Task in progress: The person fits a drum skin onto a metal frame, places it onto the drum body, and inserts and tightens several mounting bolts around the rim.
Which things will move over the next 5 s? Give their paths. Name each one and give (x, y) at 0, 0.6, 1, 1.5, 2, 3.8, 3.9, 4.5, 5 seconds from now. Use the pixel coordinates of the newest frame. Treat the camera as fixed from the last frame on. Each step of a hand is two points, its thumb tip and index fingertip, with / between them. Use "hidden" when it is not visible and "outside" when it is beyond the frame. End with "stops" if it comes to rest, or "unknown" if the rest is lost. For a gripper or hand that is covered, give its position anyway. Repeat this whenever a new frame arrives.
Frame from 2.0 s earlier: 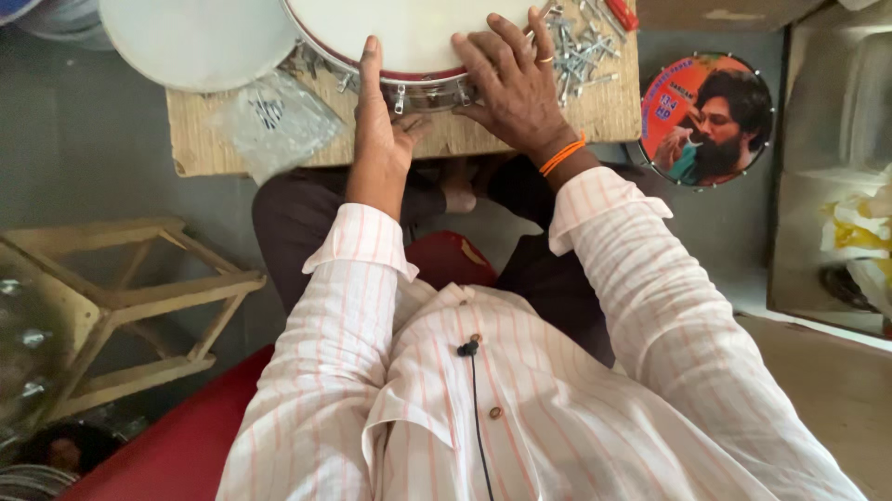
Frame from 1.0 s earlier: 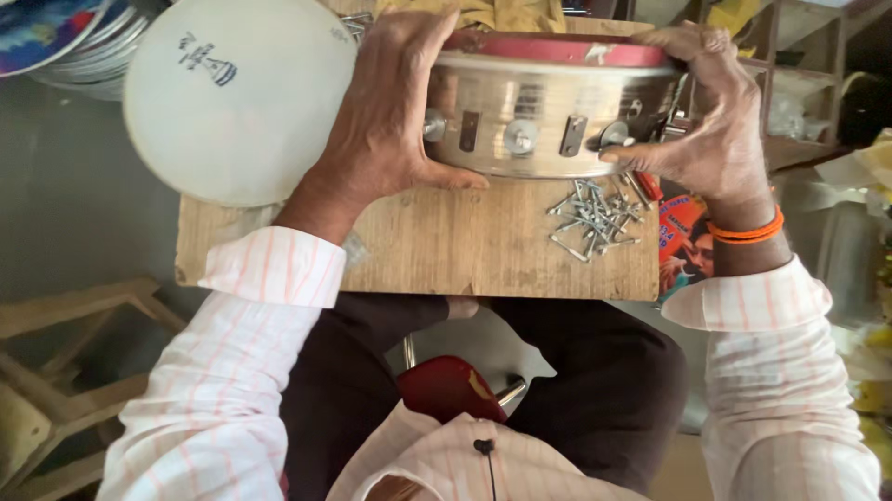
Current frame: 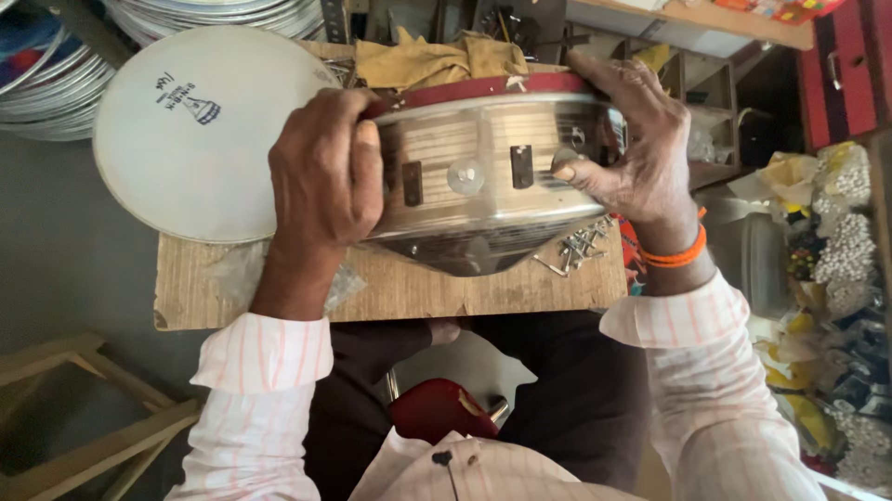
steel drum with red-rimmed skin: (488, 170) (470, 170) (471, 173) (485, 198) (460, 166) (447, 217) (453, 211) (453, 214) (460, 234)
silver mounting bolt: hidden hidden hidden hidden hidden (615, 259) (615, 259) (610, 249) (615, 231)
left hand: (365, 119)/(371, 103) (364, 122)/(369, 108) (354, 131)/(366, 101) (495, 238)/(433, 110) (414, 183)/(351, 96) (411, 277)/(322, 194) (414, 275)/(331, 188) (418, 285)/(328, 197) (433, 258)/(341, 191)
right hand: (545, 171)/(580, 57) (562, 89)/(566, 74) (574, 82)/(554, 61) (562, 111)/(546, 88) (704, 161)/(714, 159) (650, 170)/(655, 179) (626, 227)/(637, 232) (620, 247)/(616, 239) (622, 245)/(626, 241)

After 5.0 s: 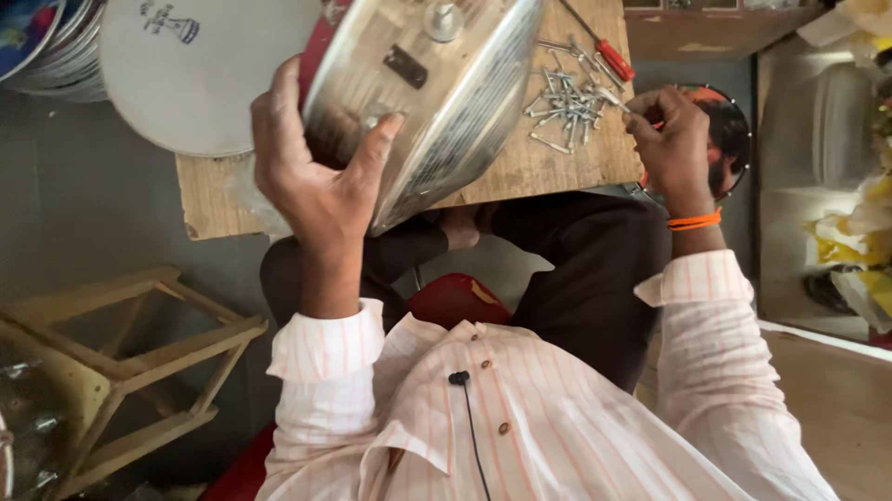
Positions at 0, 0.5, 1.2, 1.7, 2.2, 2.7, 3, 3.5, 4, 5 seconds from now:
steel drum with red-rimmed skin: (418, 95) (433, 92) (437, 95) (438, 91) (433, 97) (435, 108) (434, 102) (436, 98) (438, 109) (459, 111)
silver mounting bolt: (615, 102) (554, 83) (505, 48) (503, 68) (475, 73) hidden hidden hidden hidden (508, 89)
metal rim hook: hidden hidden hidden hidden (458, 44) (473, 22) (457, 4) outside (450, 18) (476, 48)
left hand: (394, 121)/(294, 63) (422, 138)/(318, 79) (434, 158)/(330, 86) (435, 156)/(331, 84) (442, 160)/(345, 95) (447, 161)/(347, 91) (444, 154)/(343, 90) (444, 144)/(358, 57) (432, 150)/(380, 44) (441, 160)/(449, 11)
right hand: (627, 120)/(632, 115) (607, 69)/(614, 53) (566, 33)/(553, 16) (542, 78)/(540, 31) (486, 78)/(505, 60) (479, 30)/(501, 44) (484, 29)/(489, 13) (464, 14)/(481, 33) (463, 28)/(478, 33) (523, 83)/(525, 70)

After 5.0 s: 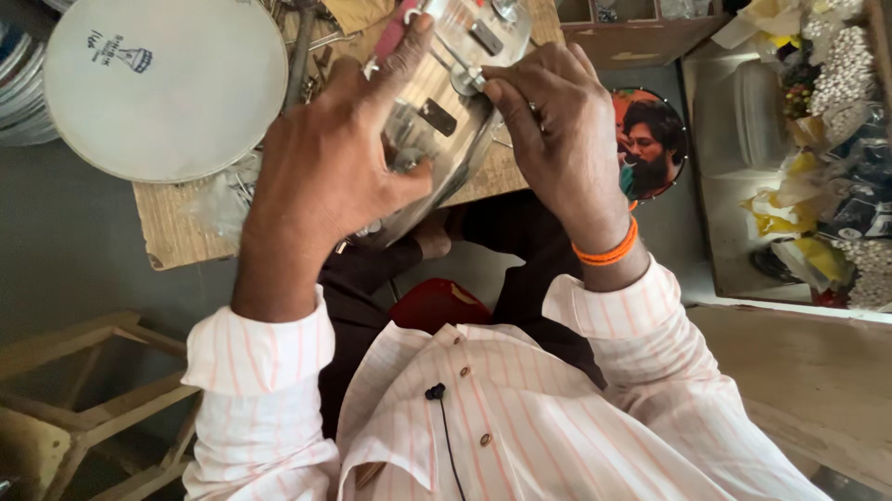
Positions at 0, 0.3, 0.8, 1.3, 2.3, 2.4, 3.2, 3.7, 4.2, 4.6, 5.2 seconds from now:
steel drum with red-rimmed skin: (435, 111) (412, 89) (406, 97) (402, 96) (402, 93) (404, 96) (399, 97) (400, 74) (443, 94) (465, 66) (416, 81)
silver mounting bolt: (482, 84) (466, 23) (466, 27) (466, 31) (461, 23) (466, 27) (455, 30) hidden hidden hidden (468, 22)
metal rim hook: (446, 50) hidden hidden hidden hidden hidden hidden hidden hidden hidden outside
left hand: (420, 162)/(419, 15) (397, 111)/outside (401, 113)/outside (406, 122)/outside (405, 120)/outside (405, 123)/outside (401, 127)/outside (395, 140)/outside (444, 153)/(427, 32) (456, 126)/outside (416, 126)/outside
right hand: (494, 80)/(494, 68) (511, 30)/(489, 26) (449, 14)/(467, 11) (472, 51)/(469, 5) (497, 55)/(466, 27) (508, 49)/(469, 6) (499, 84)/(454, 32) (474, 126)/(450, 64) (439, 66)/(451, 12) (513, 42)/(508, 20) (472, 20)/outside

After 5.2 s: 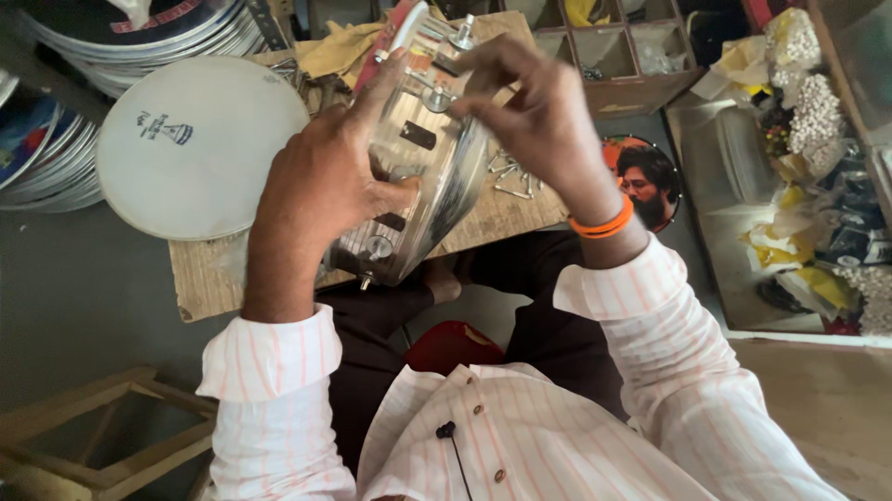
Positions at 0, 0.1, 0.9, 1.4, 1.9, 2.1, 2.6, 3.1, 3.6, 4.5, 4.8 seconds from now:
steel drum with red-rimmed skin: (413, 150) (406, 152) (411, 158) (406, 163) (386, 162) (379, 167) (384, 147) stops
silver mounting bolt: (454, 102) hidden hidden hidden hidden hidden (424, 107) stops
metal rim hook: (415, 75) (409, 75) (411, 71) (407, 78) (391, 78) (386, 90) (393, 84) (395, 83) (397, 83) (394, 87) (392, 90)
left hand: (415, 188)/(396, 51) (412, 192)/(390, 57) (435, 200)/(373, 85) (428, 203)/(365, 87) (399, 127)/(368, 93) (378, 65)/(352, 80) (358, 46)/(338, 57) (357, 50)/(338, 63) (354, 58)/(335, 74) (347, 59)/(335, 69) (354, 83)/(325, 72)
right hand: (457, 100)/(462, 74) (440, 94)/(444, 69) (428, 92)/(439, 94) (426, 98)/(453, 100) (407, 104)/(423, 99) (402, 118)/(418, 110) (434, 106)/(440, 97) (423, 113)/(446, 100) (426, 113)/(439, 101) stops

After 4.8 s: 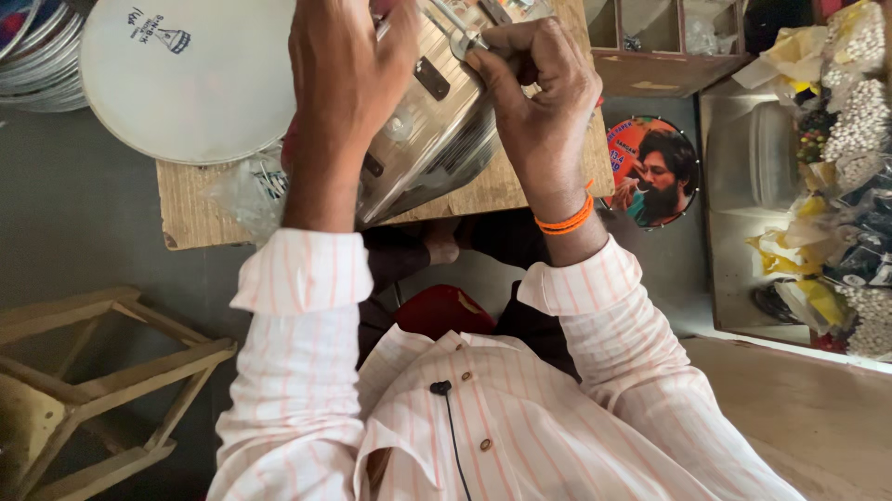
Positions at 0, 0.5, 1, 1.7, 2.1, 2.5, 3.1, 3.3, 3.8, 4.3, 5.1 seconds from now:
steel drum with red-rimmed skin: (418, 90) (427, 102) (426, 103) (427, 102) (430, 104) (436, 104) (463, 120) (459, 125) (433, 139) stops
silver mounting bolt: (478, 46) (486, 48) (487, 47) (489, 51) (491, 58) (497, 55) (542, 133) (561, 167) (538, 187) hidden hidden
metal rim hook: (442, 18) (453, 23) (453, 27) (455, 28) (457, 33) (465, 31) (508, 96) (538, 129) (542, 167) (534, 179) (525, 193)
left hand: (401, 1)/outside (472, 112)/outside (465, 106)/outside (468, 111)/outside (476, 115)/outside (480, 114)/outside (511, 161)/(472, 56) (518, 157)/(505, 119) (526, 182)/(508, 172) (523, 192)/(531, 190) (370, 172)/(330, 158)
right hand: (476, 52)/(496, 41) (488, 55)/(499, 36) (492, 49)/(498, 43) (494, 56)/(504, 45) (490, 64)/(501, 44) (498, 61)/(512, 50) (542, 139)/(554, 131) (564, 176)/(571, 173) (534, 198)/(543, 189) (524, 200)/(536, 203) (570, 92)/(577, 97)

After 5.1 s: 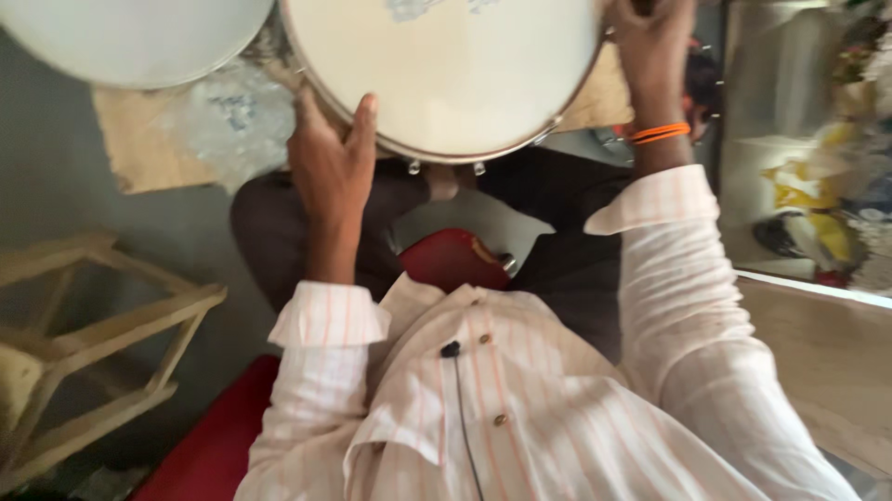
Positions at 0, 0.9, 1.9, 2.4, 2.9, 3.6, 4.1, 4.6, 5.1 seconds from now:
steel drum with red-rimmed skin: (443, 49) (442, 36) (429, 60) (451, 73) (472, 15) outside outside outside outside
silver mounting bolt: hidden hidden hidden (537, 131) (559, 86) (570, 27) (559, 35) (568, 31) (559, 51)
metal rim hook: (552, 125) (541, 138) (529, 141) (540, 124) (582, 62) outside outside (586, 3) (579, 16)
left hand: (368, 96)/(319, 78) (333, 92)/(318, 77) (292, 62)/(282, 66) (520, 151)/(532, 111) (563, 60)/(572, 42) outside outside outside (562, 15)/(543, 4)

